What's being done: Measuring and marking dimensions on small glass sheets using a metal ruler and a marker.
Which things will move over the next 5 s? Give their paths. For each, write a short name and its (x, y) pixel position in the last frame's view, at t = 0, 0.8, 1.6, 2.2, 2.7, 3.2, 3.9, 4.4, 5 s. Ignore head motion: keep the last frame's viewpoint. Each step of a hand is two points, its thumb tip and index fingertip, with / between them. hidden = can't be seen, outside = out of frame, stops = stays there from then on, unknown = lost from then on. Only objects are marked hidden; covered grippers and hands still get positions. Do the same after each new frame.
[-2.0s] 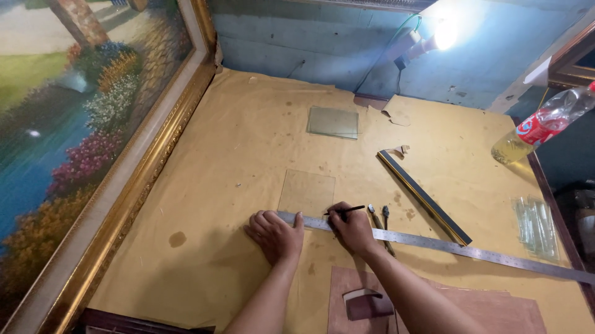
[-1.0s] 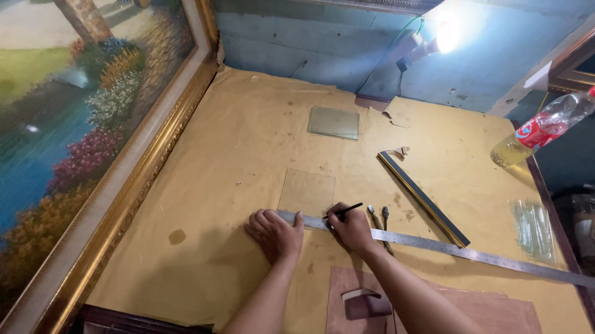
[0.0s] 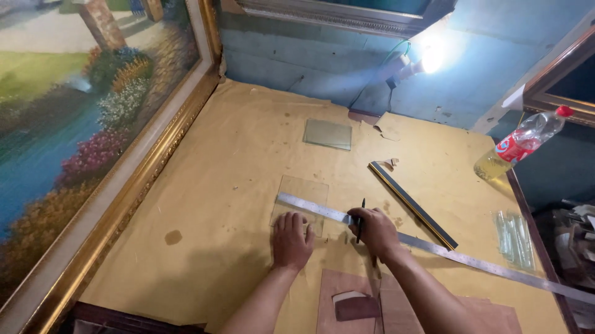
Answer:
long steel ruler: (430, 247) (428, 244) (418, 233) (416, 234) (419, 237) (416, 245) (412, 240) (411, 240) (415, 243)
thin black marker: (361, 221) (356, 219) (342, 200) (341, 198) (335, 226) (333, 227) (337, 200) stops
small clear glass sheet: (299, 205) (291, 231) (294, 216) stops
left hand: (311, 227)/(303, 224) (287, 212)/(277, 204) (296, 205)/(271, 198) stops
right hand: (351, 227)/(349, 213) (349, 226)/(346, 215) (337, 189)/(326, 191) (329, 198)/(324, 196) (333, 221)/(329, 210) (330, 221)/(327, 213) (326, 202)/(323, 202) stops

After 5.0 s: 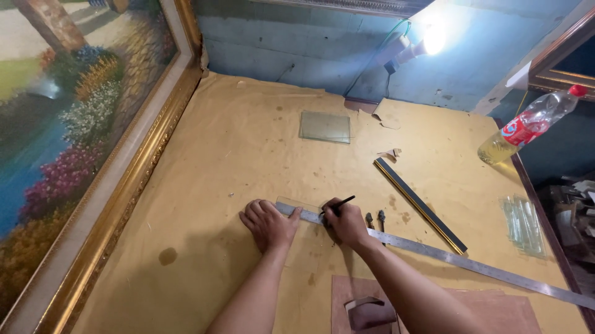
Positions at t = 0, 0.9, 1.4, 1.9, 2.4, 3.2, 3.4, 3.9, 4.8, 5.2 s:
long steel ruler: (433, 252) (443, 295) (432, 290) (438, 283) stops
thin black marker: (337, 206) (345, 283) (359, 279) (440, 240) (347, 239) (336, 245) stops
small clear glass sheet: (299, 230) (297, 237) (306, 197) stops
black and gold straightedge: (420, 205) (420, 205) (420, 205) (414, 202) (341, 189) (326, 197) stops
left hand: (298, 211)/(271, 208) (310, 241)/(313, 218) (322, 199)/(316, 180) (311, 211)/(308, 194) (310, 217)/(309, 196) (318, 206)/(316, 182) stops
right hand: (327, 210)/(324, 207) (339, 295)/(332, 281) (350, 273)/(345, 268) (439, 244)/(439, 222) (340, 239)/(351, 216) (315, 257)/(324, 227) (314, 261)/(323, 228) (315, 258)/(324, 227) stops

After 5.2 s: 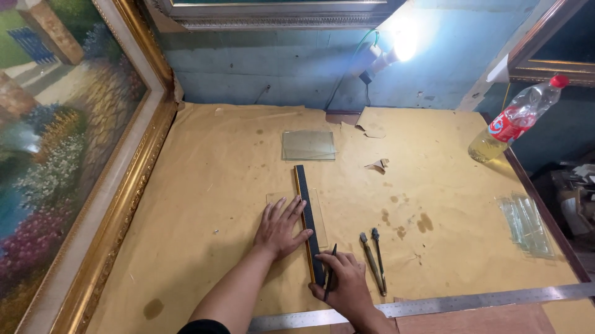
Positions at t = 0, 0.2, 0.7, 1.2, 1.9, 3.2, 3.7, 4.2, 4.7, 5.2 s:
thin black marker: (330, 272) (331, 272) (329, 271) (345, 267) (341, 269) stops
brass-handled glass cutter: (372, 263) (372, 263) (372, 263) (372, 263) (348, 249) (351, 260) (372, 263) (345, 257) (318, 215) (308, 187)
left hand: (311, 231)/(304, 201) (311, 231)/(304, 201) (315, 233)/(305, 201) (316, 258)/(306, 201) (317, 256)/(305, 204) (317, 257)/(306, 200) (314, 254)/(308, 204) (311, 254)/(308, 204) (310, 254)/(306, 204) (305, 244)/(307, 201)
right hand: (312, 288)/(317, 258) (312, 287)/(317, 258) (312, 288)/(317, 258) (349, 277)/(334, 260) (344, 251)/(350, 251) (345, 276)/(353, 270) (367, 264)/(381, 263) (334, 253)/(337, 248) (318, 216)/(320, 213) (321, 195)/(318, 185)

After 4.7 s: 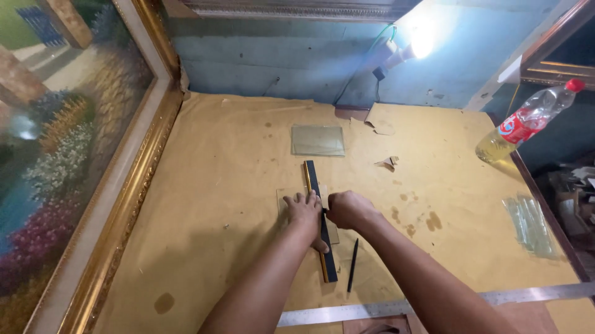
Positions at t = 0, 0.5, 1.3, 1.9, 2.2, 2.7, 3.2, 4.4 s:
small clear glass sheet: (307, 216) (307, 216) (307, 216) (307, 216) (307, 216) (307, 216) (307, 216) (295, 234)
black and gold straightedge: (320, 220) (319, 220) (319, 220) (319, 220) (318, 220) (317, 220) (321, 222) (364, 217)
brass-handled glass cutter: (330, 212) (318, 183) (318, 185) (318, 186) (317, 186) (323, 203) (356, 254) (390, 249)
left hand: (323, 251)/(318, 201) (317, 241)/(319, 198) (308, 224)/(320, 199) (305, 230)/(319, 201) (317, 237)/(318, 200) (328, 253)/(316, 200) (330, 256)/(319, 204) (283, 256)/(266, 270)
right hand: (329, 213)/(331, 210) (330, 191)/(327, 181) (327, 188)/(329, 182) (324, 186)/(328, 181) (325, 184)/(329, 182) (320, 203)/(326, 202) (344, 261)/(354, 258) (327, 254)/(327, 251)

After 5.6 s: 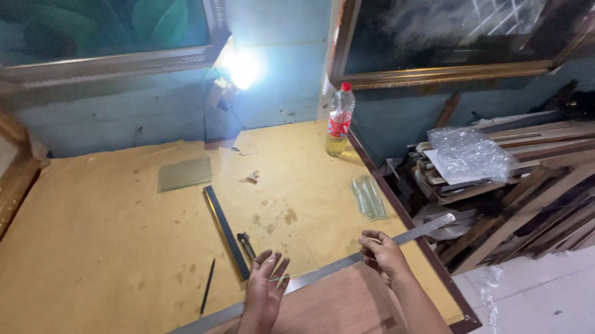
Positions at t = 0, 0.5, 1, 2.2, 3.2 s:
small clear glass sheet: (277, 255) (279, 249) (261, 256) (202, 295) (218, 278)
brass-handled glass cutter: (249, 252) (249, 252) (249, 252) (328, 251) (312, 227)
dark-handled glass cutter: (253, 251) (253, 251) (253, 251) (321, 248) hidden
narrow glass offcut strip: (365, 232) (373, 189) (369, 199) stops
left hand: (274, 258)/(268, 253) (276, 256)/(272, 252) (247, 271)/(243, 270) (191, 298)/(185, 296) (201, 287)/(195, 284)
right hand: (361, 237)/(365, 235) (378, 204)/(382, 201) (338, 228)/(339, 229) (340, 255)/(336, 259) (310, 238)/(317, 242)

